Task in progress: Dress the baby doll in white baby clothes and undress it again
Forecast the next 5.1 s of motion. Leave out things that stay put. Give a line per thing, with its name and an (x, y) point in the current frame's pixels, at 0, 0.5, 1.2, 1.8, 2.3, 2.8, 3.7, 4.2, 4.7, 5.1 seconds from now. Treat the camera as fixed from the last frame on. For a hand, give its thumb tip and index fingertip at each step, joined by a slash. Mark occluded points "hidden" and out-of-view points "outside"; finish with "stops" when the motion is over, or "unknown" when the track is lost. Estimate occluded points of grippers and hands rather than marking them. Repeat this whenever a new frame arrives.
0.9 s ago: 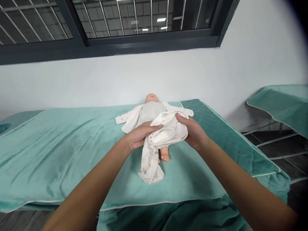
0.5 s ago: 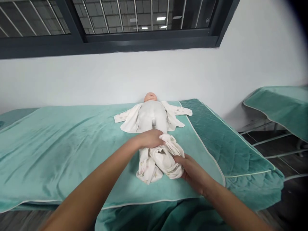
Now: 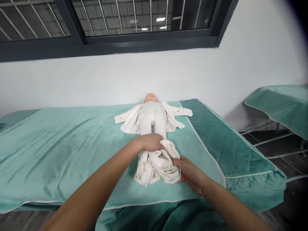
white patterned baby pants: (158, 164) (156, 167) (159, 162) (157, 161) (157, 155) (158, 146) (155, 139) (156, 139) (156, 138) (153, 140)
left hand: (165, 150)/(162, 150) (165, 155)/(160, 153) (163, 154)/(168, 146) (162, 143)/(161, 144) (163, 135)/(164, 136) (161, 123)/(164, 122) (151, 121)/(153, 118) (154, 124)/(154, 121) (156, 126)/(154, 124) (148, 121)/(147, 124)
right hand: (167, 164)/(161, 160) (167, 169)/(160, 160) (170, 157)/(164, 150) (171, 156)/(169, 146) (169, 152)/(166, 140) unknown

